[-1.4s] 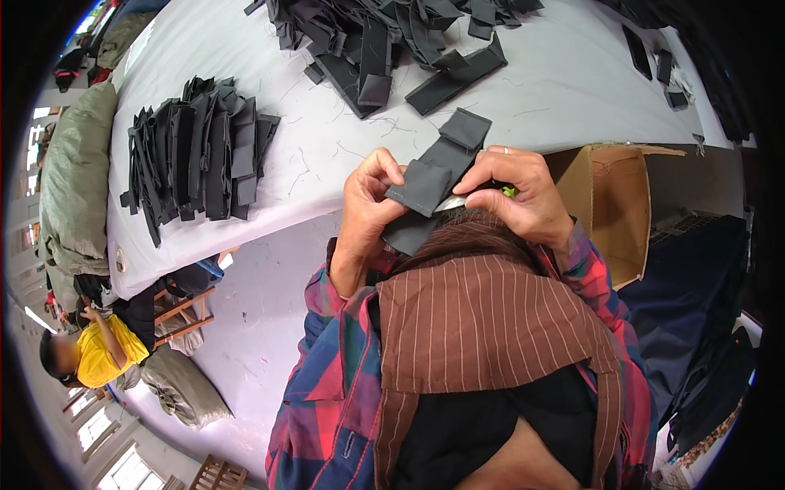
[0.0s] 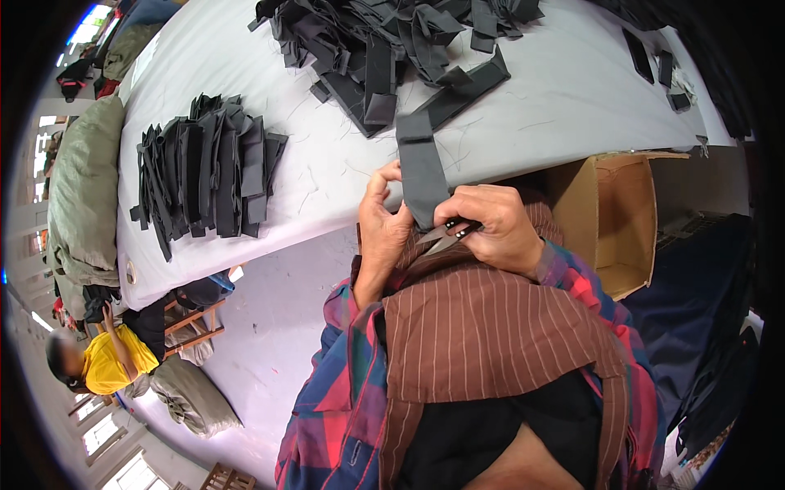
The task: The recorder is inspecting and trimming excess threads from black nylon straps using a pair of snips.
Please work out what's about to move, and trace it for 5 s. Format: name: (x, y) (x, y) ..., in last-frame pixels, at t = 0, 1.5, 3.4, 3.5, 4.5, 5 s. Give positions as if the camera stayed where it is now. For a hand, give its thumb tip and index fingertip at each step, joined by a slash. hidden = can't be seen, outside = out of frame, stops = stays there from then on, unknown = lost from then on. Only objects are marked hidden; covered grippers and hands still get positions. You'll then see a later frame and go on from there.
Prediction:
black nylon strap: (422, 174) (431, 165) (462, 160) (462, 160) (448, 181) (440, 187)
thread snips with green tie: (451, 233) (456, 184) (509, 108) (518, 107) (479, 186) (482, 196)
left hand: (415, 190)/(401, 172) (433, 203)/(434, 180) (437, 223)/(453, 195) (436, 222)/(452, 194) (439, 209)/(446, 182) (450, 198)/(457, 182)
right hand: (452, 228)/(447, 220) (450, 188)/(458, 177) (498, 109)/(505, 108) (507, 105)/(515, 106) (463, 190)/(464, 179) (466, 197)/(464, 179)

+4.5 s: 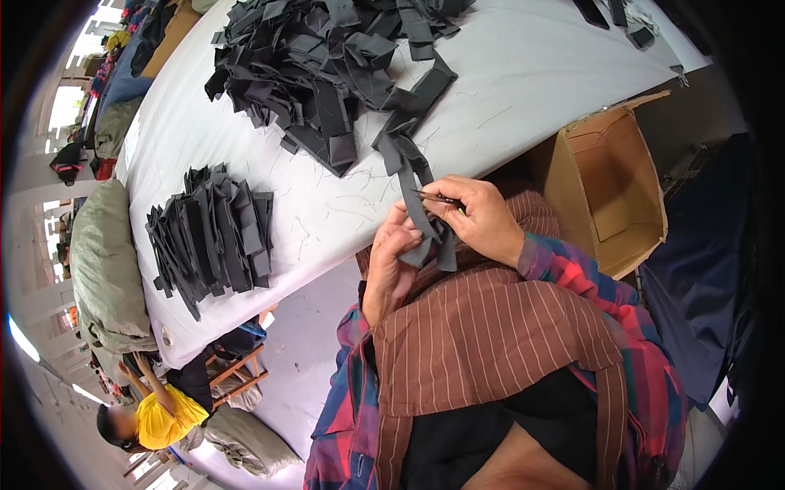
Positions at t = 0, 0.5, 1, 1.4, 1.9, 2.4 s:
black nylon strap: (415, 202) (409, 211) (409, 207) (403, 200) (381, 198) (414, 175)
thread snips with green tie: (444, 200) (447, 209) (454, 198) (464, 180) (454, 184) (458, 159)
left hand: (413, 231)/(417, 202) (420, 218)/(428, 199) (410, 213)/(404, 176) (416, 214)/(407, 186) (387, 203)/(365, 162) (380, 192)/(371, 176)
right hand: (429, 208)/(428, 197) (433, 214)/(425, 198) (443, 215)/(421, 192) (453, 195)/(436, 183) (436, 197)/(424, 173) (427, 185)/(429, 176)

